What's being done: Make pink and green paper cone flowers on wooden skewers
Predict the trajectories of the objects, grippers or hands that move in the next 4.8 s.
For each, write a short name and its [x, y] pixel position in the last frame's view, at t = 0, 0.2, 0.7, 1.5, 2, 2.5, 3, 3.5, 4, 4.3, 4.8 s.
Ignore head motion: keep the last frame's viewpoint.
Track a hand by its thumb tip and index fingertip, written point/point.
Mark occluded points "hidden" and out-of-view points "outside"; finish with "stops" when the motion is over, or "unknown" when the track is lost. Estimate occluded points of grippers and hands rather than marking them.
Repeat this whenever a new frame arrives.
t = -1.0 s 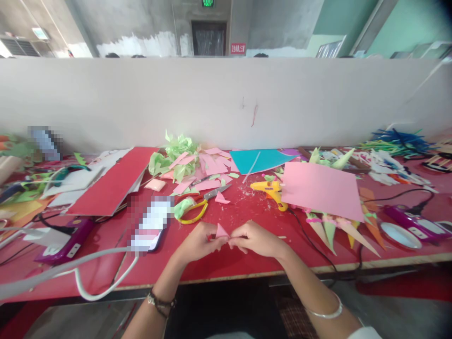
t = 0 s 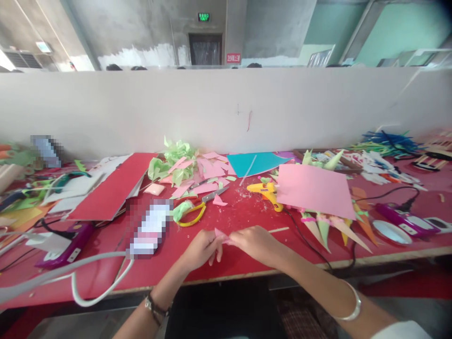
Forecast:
wooden skewer: [254, 235] [255, 243] [254, 231] [257, 233] [263, 238] [251, 221] [253, 232] [261, 219] stops
curled pink paper petal: [221, 236] [230, 251] [226, 241] [230, 241] [233, 229] [225, 234] [227, 228] [215, 217] [226, 204] [228, 204] [229, 207]
left hand: [225, 234]/[221, 260] [232, 251]/[225, 256] [229, 241]/[224, 258] [231, 245]/[221, 255] [223, 226]/[223, 230] [228, 236]/[220, 252] [219, 226]/[218, 231] [215, 221]/[207, 223] [227, 209]/[228, 211] [228, 208]/[229, 207] [229, 215]/[228, 214]
right hand: [231, 241]/[236, 243] [234, 247]/[242, 259] [232, 243]/[234, 245] [234, 242]/[237, 240] [233, 231]/[240, 243] [233, 231]/[232, 233] [229, 231]/[235, 242] [248, 223]/[242, 216] [231, 206]/[228, 198] [234, 205]/[229, 204] [231, 206]/[230, 205]

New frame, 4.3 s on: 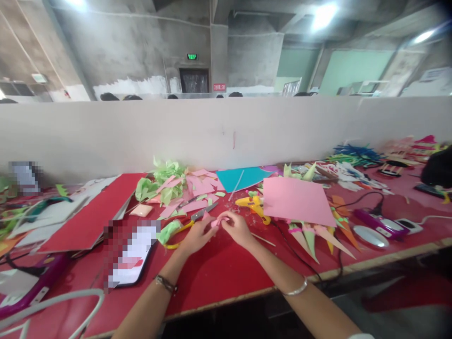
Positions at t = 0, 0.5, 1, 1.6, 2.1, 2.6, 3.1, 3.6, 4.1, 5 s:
left hand: [217, 226]/[219, 225] [219, 233]/[218, 232] [220, 233]/[223, 233] [215, 223]/[218, 225] [219, 229]/[220, 226] [221, 238]/[223, 232] [220, 231]/[223, 233] [219, 239]/[222, 237] [218, 227]/[221, 227] [218, 228]/[222, 226]

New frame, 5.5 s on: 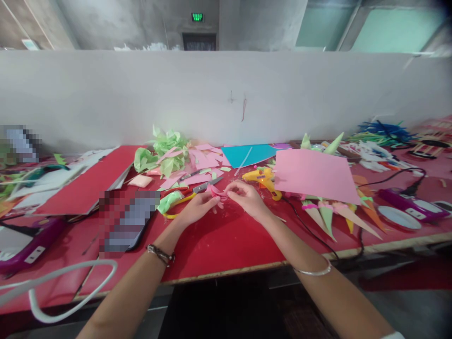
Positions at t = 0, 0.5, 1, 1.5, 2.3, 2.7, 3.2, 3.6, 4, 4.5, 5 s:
yellow hot glue gun: [261, 176] [261, 176] [261, 176] [261, 176] [260, 176] [252, 155] [248, 166] [244, 172] stops
left hand: [221, 198]/[223, 206] [224, 205]/[221, 206] [221, 197]/[224, 194] [220, 196]/[224, 197] [219, 195]/[221, 190] [214, 189]/[217, 190] [214, 190]/[216, 195] [219, 195]/[220, 200] [222, 198]/[224, 202] stops
right hand: [229, 193]/[226, 193] [229, 192]/[227, 193] [229, 193]/[226, 194] [228, 193]/[226, 194] [267, 188]/[272, 187] [261, 164]/[264, 168] [243, 179]/[248, 177] [242, 182]/[243, 181] [243, 184]/[247, 185] [244, 184]/[249, 186] [247, 184]/[251, 187]

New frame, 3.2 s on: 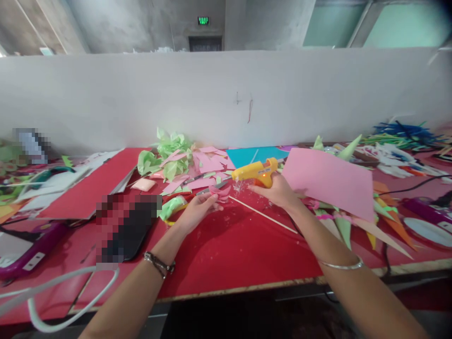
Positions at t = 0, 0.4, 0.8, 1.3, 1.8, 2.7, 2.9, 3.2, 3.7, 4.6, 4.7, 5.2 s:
yellow hot glue gun: [256, 171] [251, 178] [251, 179] [251, 179] [251, 179] [251, 178] [252, 178] [255, 176] [253, 178] stops
left hand: [219, 196]/[221, 202] [224, 202]/[225, 208] [227, 207]/[229, 210] [227, 206]/[229, 212] [227, 206]/[230, 211] [227, 207]/[228, 211] [227, 207]/[228, 213] [224, 204]/[225, 210] [225, 204]/[225, 210] [224, 202]/[222, 206] stops
right hand: [250, 186]/[255, 183] [248, 189]/[250, 188] [250, 191]/[254, 192] [251, 190]/[256, 193] [254, 191]/[258, 195] [255, 191]/[256, 191] [256, 190]/[258, 192] [258, 189]/[261, 192] [257, 191]/[260, 193] stops

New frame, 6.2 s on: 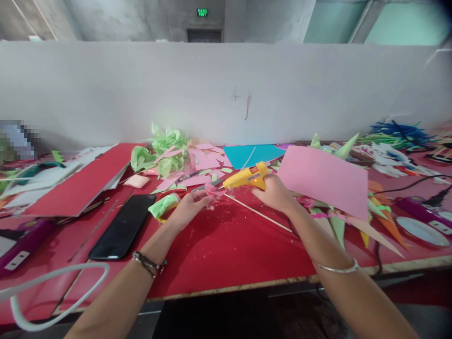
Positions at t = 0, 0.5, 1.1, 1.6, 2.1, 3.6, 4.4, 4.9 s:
curled pink paper petal: [213, 192] [213, 191] [214, 191] [221, 198] [230, 216] [229, 209] [230, 210] [232, 220]
yellow hot glue gun: [246, 177] [246, 177] [253, 173] [262, 175] stops
left hand: [215, 197]/[218, 199] [215, 197]/[213, 201] [214, 196]/[215, 195] [218, 204]/[217, 207] [220, 208]/[221, 210] [216, 205]/[216, 203] [218, 211]/[213, 214] [217, 215]/[213, 219]
right hand: [254, 188]/[253, 188] [256, 188]/[254, 188] [259, 185]/[262, 184] [264, 184]/[265, 184] stops

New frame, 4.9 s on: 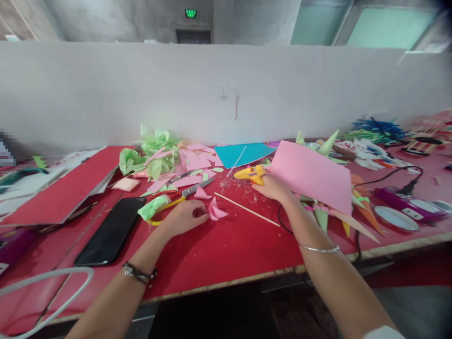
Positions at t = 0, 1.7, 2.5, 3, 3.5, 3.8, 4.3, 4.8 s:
curled pink paper petal: [202, 193] [198, 193] [211, 195] [210, 201] [174, 233] [174, 233] [177, 231] [218, 188]
large pink paper sheet: [311, 175] [320, 179] stops
left hand: [208, 215]/[203, 218] [194, 196]/[196, 196] [207, 201]/[207, 202] [208, 199]/[210, 198] unknown
right hand: [253, 184]/[256, 184] [259, 181]/[270, 176] [216, 207]/[210, 183] [217, 198]/[210, 195] [297, 154]/[288, 156] [235, 185]/[232, 188] [229, 192]/[224, 191] [221, 199]/[218, 176]

